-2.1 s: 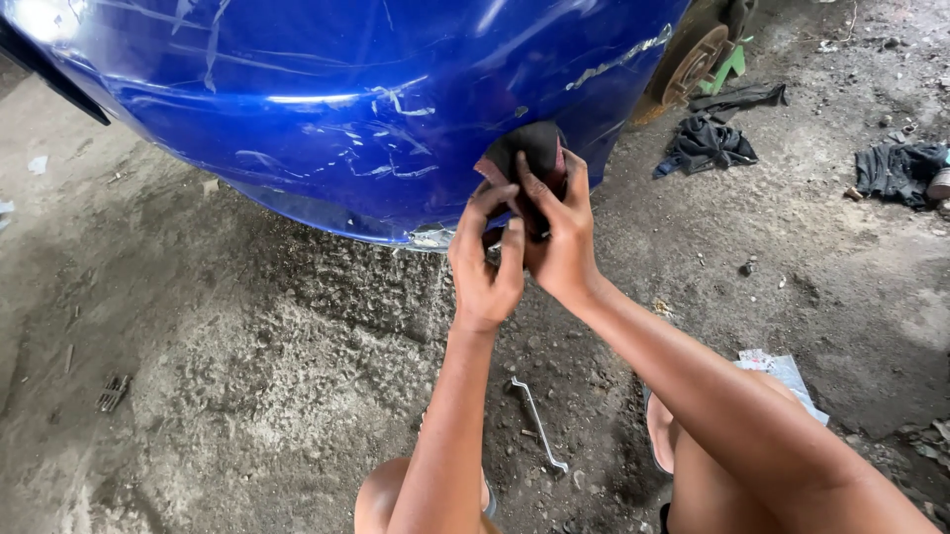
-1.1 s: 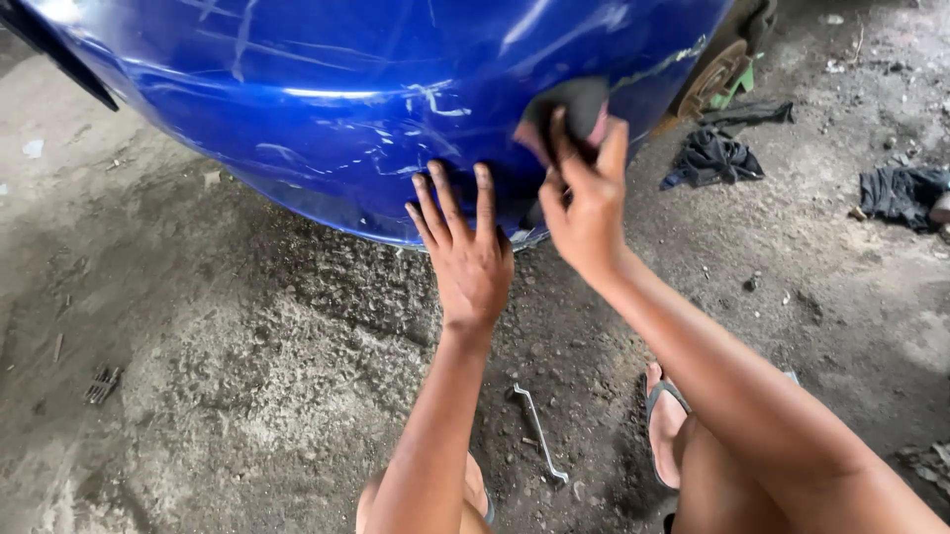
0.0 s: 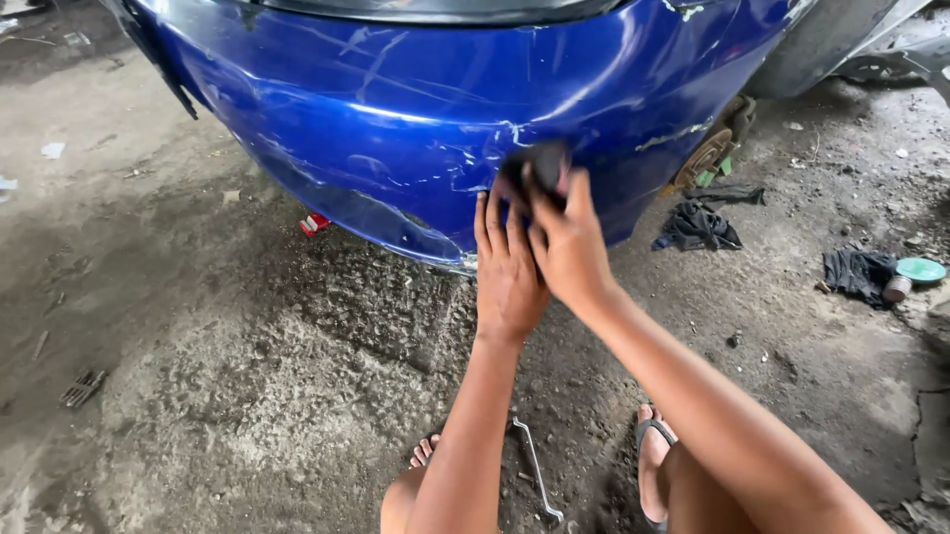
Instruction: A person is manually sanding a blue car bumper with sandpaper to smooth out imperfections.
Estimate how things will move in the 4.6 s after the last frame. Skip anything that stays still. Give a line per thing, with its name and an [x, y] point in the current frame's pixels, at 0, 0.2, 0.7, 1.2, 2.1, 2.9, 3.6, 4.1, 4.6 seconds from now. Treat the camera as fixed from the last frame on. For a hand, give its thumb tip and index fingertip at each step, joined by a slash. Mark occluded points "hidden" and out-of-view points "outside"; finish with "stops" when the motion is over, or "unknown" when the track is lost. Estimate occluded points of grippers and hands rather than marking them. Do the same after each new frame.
folded dark sandpaper sheet: [537, 175] [576, 139] [516, 186] [534, 140] [533, 158] [513, 191] [513, 193] [556, 146] [535, 155]
left hand: [545, 243]/[527, 192] [523, 250]/[510, 193] [522, 242]/[489, 184] [481, 261]/[478, 200] [504, 247]/[483, 187] [503, 247]/[486, 189] [500, 250]/[487, 190] [504, 242]/[485, 181] [501, 235]/[480, 178]
right hand: [554, 206]/[541, 161] [572, 177]/[556, 128] [525, 217]/[505, 183] [534, 186]/[525, 139] [538, 198]/[526, 160] [520, 223]/[505, 189] [523, 223]/[509, 187] [547, 187]/[547, 144] [540, 191]/[530, 154]

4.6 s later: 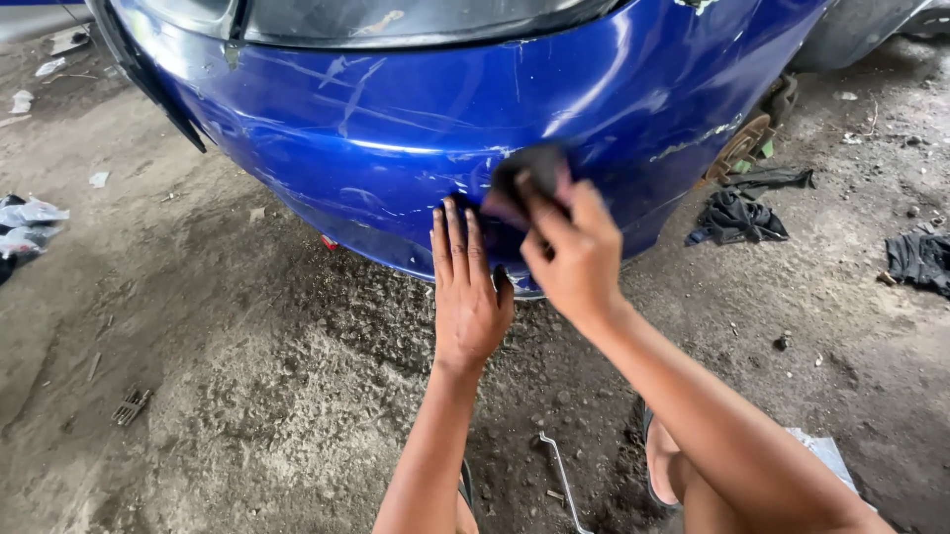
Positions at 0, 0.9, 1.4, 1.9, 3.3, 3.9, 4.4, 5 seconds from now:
folded dark sandpaper sheet: [528, 184] [517, 211] [553, 183] [539, 216] [601, 197] [594, 191] [548, 234] [539, 241]
left hand: [501, 268]/[471, 211] [506, 266]/[477, 207] [510, 267]/[480, 207] [513, 276]/[490, 216] [521, 283]/[493, 221] [527, 286]/[495, 224] stops
right hand: [537, 221]/[522, 185] [536, 240]/[505, 206] [549, 223]/[541, 184] [548, 249]/[532, 215] [580, 228]/[581, 191] [583, 226]/[577, 191] [557, 260]/[537, 231] [551, 265]/[525, 233]

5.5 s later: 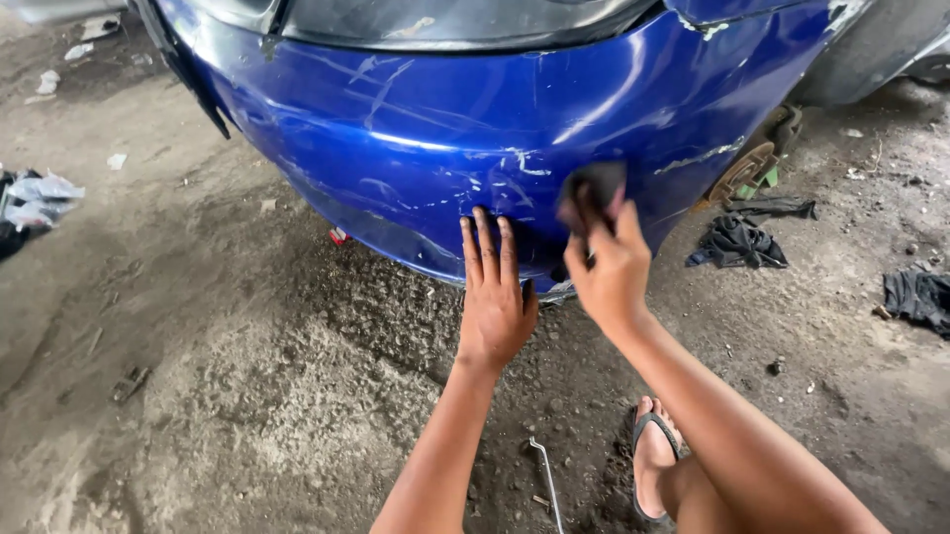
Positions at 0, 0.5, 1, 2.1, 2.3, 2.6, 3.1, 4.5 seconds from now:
folded dark sandpaper sheet: [592, 200] [575, 209] [576, 226] [628, 197] [565, 239] [556, 238] [645, 194] [569, 238]
left hand: [527, 281]/[503, 217] [529, 281]/[503, 217] [539, 279]/[503, 216] [537, 283]/[504, 217] [537, 284]/[502, 220] [538, 283]/[503, 219] [537, 288]/[509, 222] [551, 285]/[515, 219]
right hand: [578, 232]/[580, 197] [575, 242]/[570, 219] [572, 261]/[575, 260] [600, 224]/[612, 198] [573, 265]/[556, 233] [569, 264]/[548, 231] [617, 218]/[631, 177] [580, 263]/[563, 234]

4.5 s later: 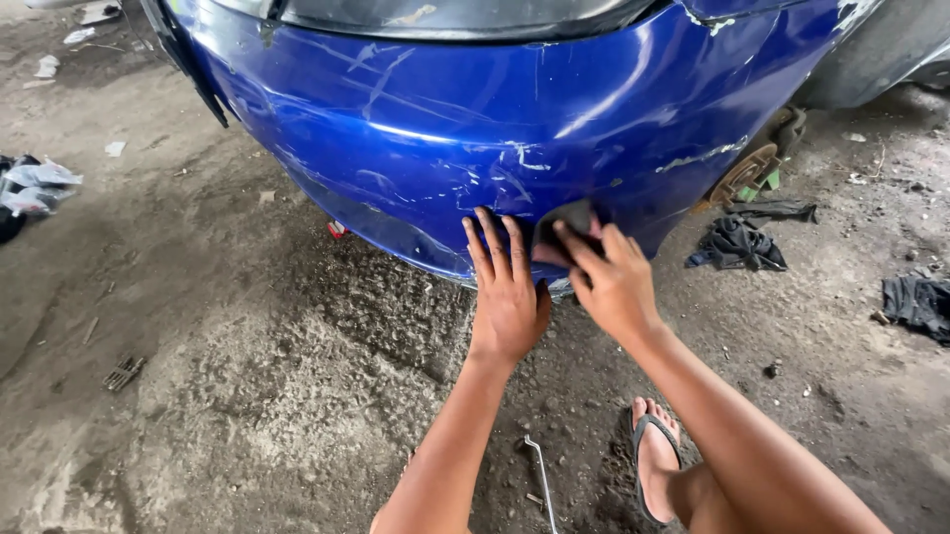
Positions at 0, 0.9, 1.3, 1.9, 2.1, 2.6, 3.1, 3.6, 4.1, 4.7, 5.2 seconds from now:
folded dark sandpaper sheet: [566, 234] [594, 225] [586, 223] [588, 225] [651, 205] [600, 217] [648, 200] [640, 201] [601, 221] [626, 209] [624, 194]
right hand: [576, 261]/[559, 230] [586, 259]/[584, 226] [580, 255]/[578, 223] [580, 256]/[579, 221] [630, 222]/[648, 195] [575, 241]/[590, 215] [625, 217]/[637, 198] [615, 218]/[630, 193] [572, 256]/[588, 223] [596, 237]/[612, 202] [593, 225]/[613, 177]

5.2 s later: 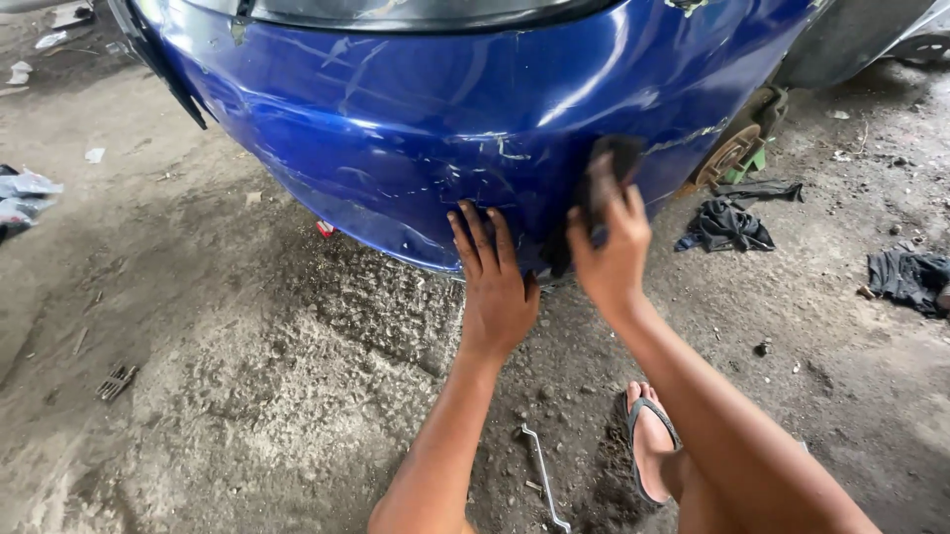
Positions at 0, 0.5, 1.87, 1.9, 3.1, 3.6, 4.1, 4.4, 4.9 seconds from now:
folded dark sandpaper sheet: [606, 181] [586, 204] [582, 196] [592, 183] [585, 210] [613, 176] [574, 207] [569, 218] [603, 185]
right hand: [576, 213]/[594, 165] [564, 237]/[572, 207] [559, 217]/[578, 187] [562, 206]/[583, 178] [561, 235]/[570, 196] [586, 202]/[605, 163] [545, 236]/[563, 198] [542, 249]/[553, 204] [573, 214]/[596, 167]

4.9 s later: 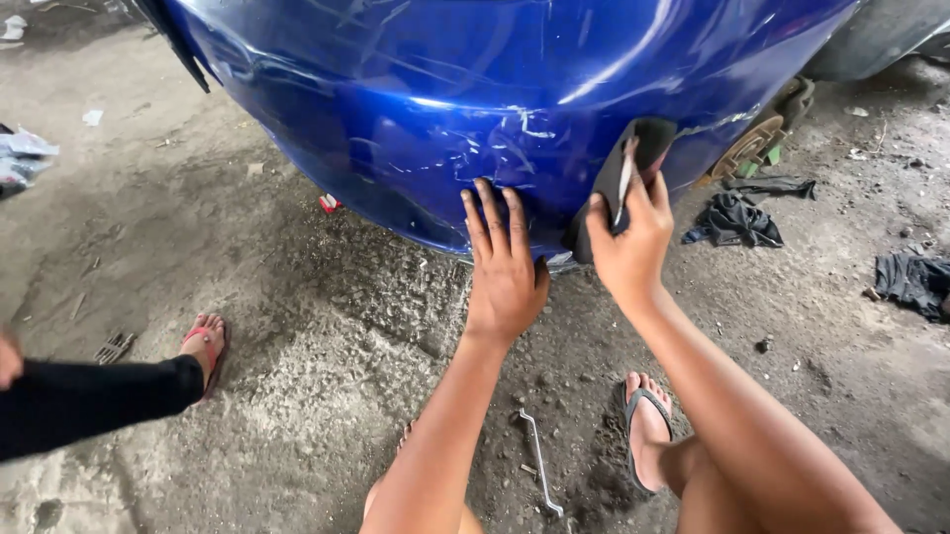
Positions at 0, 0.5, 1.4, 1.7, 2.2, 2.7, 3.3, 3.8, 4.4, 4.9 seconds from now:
folded dark sandpaper sheet: [629, 168] [557, 202] [533, 204] [519, 200] [485, 165] [481, 137] [497, 155] [504, 168] [481, 159] [488, 180]
left hand: [539, 259]/[510, 189] [539, 259]/[507, 190] [528, 250]/[521, 214] [544, 245]/[525, 206] [527, 179]/[467, 154] [493, 172]/[484, 132] [491, 189]/[501, 144] [496, 189]/[503, 160] [484, 190]/[478, 151] [510, 199]/[492, 163]
right hand: [594, 197]/[624, 148] [554, 232]/[547, 190] [529, 236]/[523, 211] [523, 233]/[520, 211] [533, 274]/[543, 202] [560, 226]/[583, 164] [552, 214]/[589, 145] stops

